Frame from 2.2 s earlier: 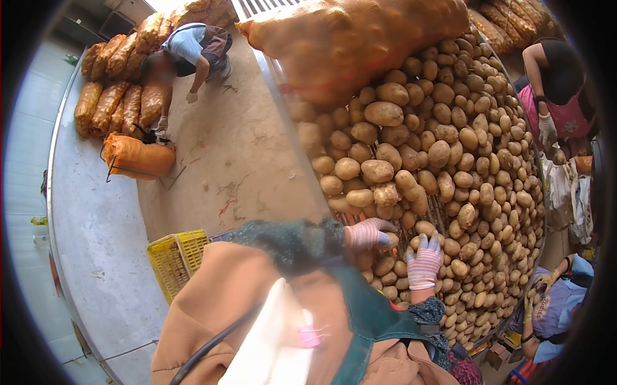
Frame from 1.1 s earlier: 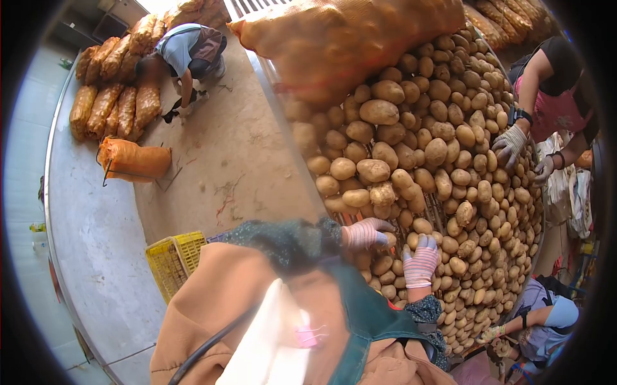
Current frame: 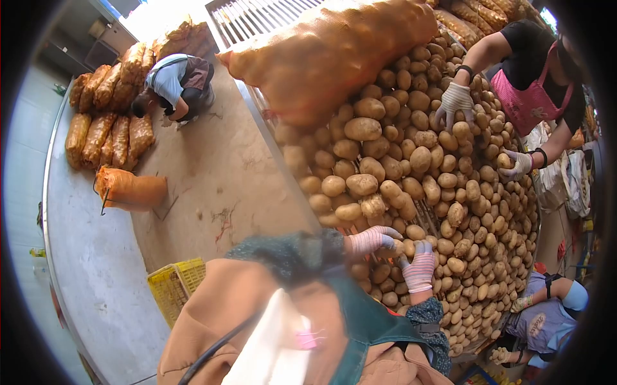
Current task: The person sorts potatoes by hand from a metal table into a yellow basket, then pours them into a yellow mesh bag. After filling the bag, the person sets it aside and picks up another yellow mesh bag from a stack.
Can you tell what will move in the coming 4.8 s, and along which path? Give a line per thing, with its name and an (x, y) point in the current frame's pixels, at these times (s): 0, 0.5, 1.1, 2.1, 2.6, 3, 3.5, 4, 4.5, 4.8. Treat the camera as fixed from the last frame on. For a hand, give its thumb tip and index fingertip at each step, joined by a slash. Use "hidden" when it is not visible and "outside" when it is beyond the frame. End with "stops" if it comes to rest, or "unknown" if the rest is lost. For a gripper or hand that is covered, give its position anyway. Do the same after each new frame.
first handful of potatoes: (391, 248) (385, 252) (381, 254) (389, 253) (402, 240) (395, 238) (391, 239) (393, 250) (376, 255) (378, 253)
second handful of potatoes: hidden hidden hidden hidden hidden hidden hidden (463, 250) (449, 241) (439, 236)
left hand: (394, 247)/(401, 240) (394, 237)/(397, 245) (395, 238)/(397, 246) (411, 224)/(414, 247) (411, 210)/(419, 238) (404, 209)/(418, 232) (402, 211)/(414, 232) (405, 225)/(415, 247) (393, 231)/(401, 252) (393, 229)/(400, 251)
right hand: (400, 258)/(416, 242) (403, 256)/(416, 242) (401, 256)/(415, 241) (405, 253)/(415, 244) (437, 229)/(457, 225) (432, 247)/(436, 242) (444, 237)/(451, 238) (478, 243)/(473, 239) (427, 216)/(446, 210) (445, 225)/(441, 223)

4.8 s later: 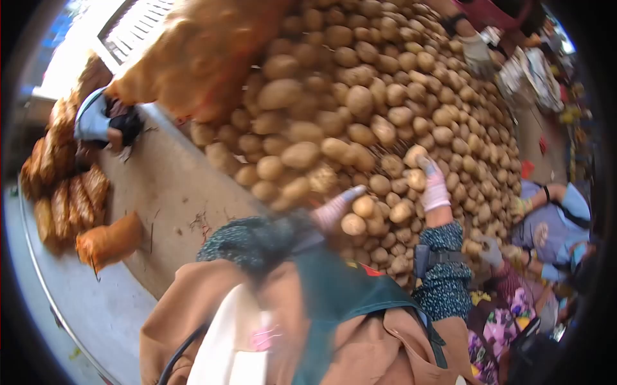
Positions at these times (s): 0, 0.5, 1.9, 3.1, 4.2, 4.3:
first handful of potatoes: (358, 216) (386, 205) hidden hidden hidden hidden
second handful of potatoes: (415, 169) (435, 222) hidden hidden hidden hidden
left hand: (364, 187)/(380, 204) (394, 178)/(407, 197) (414, 277)/(413, 275) (380, 155)/(387, 143) (398, 170)/(404, 159) (416, 179)/(415, 170)
right hand: (418, 158)/(413, 155) (448, 216)/(433, 205) (389, 305)/(387, 298) (392, 269)/(390, 263) (426, 234)/(419, 223) (425, 232)/(416, 224)

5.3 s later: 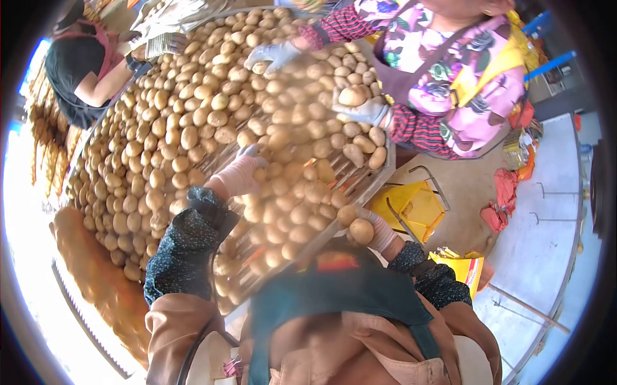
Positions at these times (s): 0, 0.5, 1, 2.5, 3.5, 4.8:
third handful of potatoes: (356, 224) (375, 231) (392, 228) (408, 200) hidden hidden
brown potato: hidden (265, 136) (300, 165) hidden hidden hidden
left hand: (256, 190)/(266, 167) (266, 124)/(269, 119) (301, 178)/(304, 171) (361, 205)/(354, 183) (365, 205)/(359, 186) (340, 200)/(334, 176)
right hand: (361, 204)/(342, 209) (383, 217)/(368, 219) (406, 223)/(396, 212) (403, 207)/(402, 206) (409, 203)/(411, 201) (452, 268)/(453, 269)

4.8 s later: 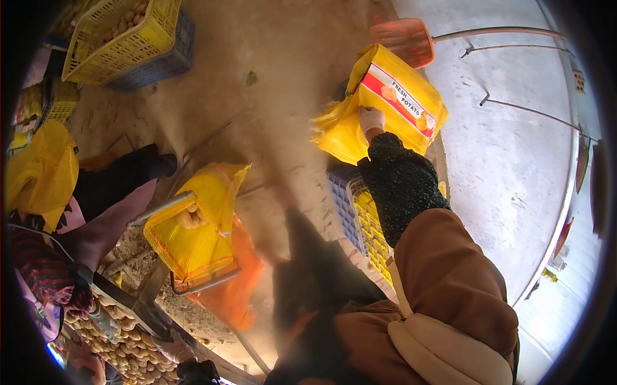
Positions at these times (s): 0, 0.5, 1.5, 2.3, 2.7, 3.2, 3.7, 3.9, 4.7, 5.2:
yellow mesh bag: (386, 108) (388, 110) (399, 118) (493, 135) (515, 288) (418, 293) (369, 292) (367, 313) (406, 307) (378, 284)
left hand: (170, 330)/(150, 333) (171, 330)/(151, 332) (171, 331)/(150, 332) (170, 339)/(147, 344) (343, 342)/(328, 346) (363, 301)/(362, 286) (308, 261)/(308, 249) (343, 326)/(340, 311) (400, 323)/(398, 307) (337, 314)/(334, 304)
right hand: (356, 114)/(361, 110) (362, 110)/(365, 110) (437, 113)/(432, 112) (575, 200)/(576, 192) (568, 303)/(571, 291) (474, 313)/(493, 287) (384, 358)/(405, 333) (385, 321)/(389, 307) (391, 320)/(391, 304) (424, 269)/(425, 259)

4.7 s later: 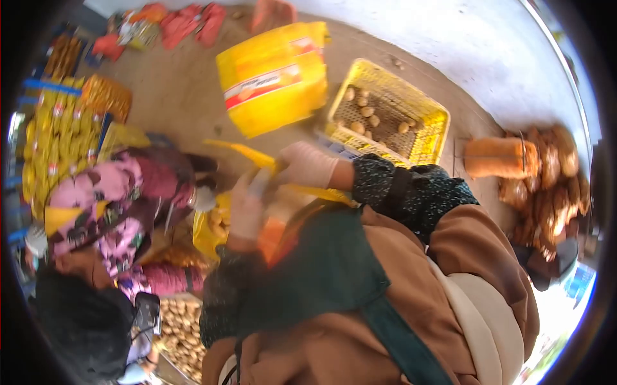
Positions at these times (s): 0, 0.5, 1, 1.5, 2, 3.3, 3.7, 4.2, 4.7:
yellow mesh bag: (265, 164) (279, 163) (253, 194) (307, 149) (236, 194) (204, 212) (202, 209) (207, 209) (215, 221)
left hand: (261, 177)/(264, 169) (250, 209)/(252, 205) (247, 239)/(245, 232) (242, 276)/(238, 268) (212, 270)/(200, 271) (172, 245)/(172, 242) (171, 236)/(172, 235) (190, 244)/(185, 243) (198, 257)/(191, 255)
right hand: (271, 184)/(277, 174) (287, 131)/(284, 125) (249, 199)/(241, 186) (286, 127)/(289, 124) (213, 188)/(217, 186) (181, 188)/(182, 185) (175, 190)/(173, 191) (203, 189)/(197, 182) (210, 208)/(206, 190)

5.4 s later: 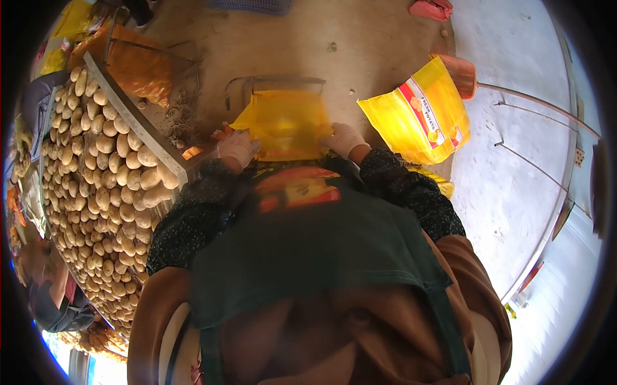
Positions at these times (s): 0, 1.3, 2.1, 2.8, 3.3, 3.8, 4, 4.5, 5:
yellow mesh bag: (283, 125) (268, 130) stops
left hand: (260, 143)/(244, 136) (257, 281)/(243, 274) (225, 339)/(220, 337) unknown
right hand: (318, 140)/(329, 135) (322, 198)/(314, 185) unknown

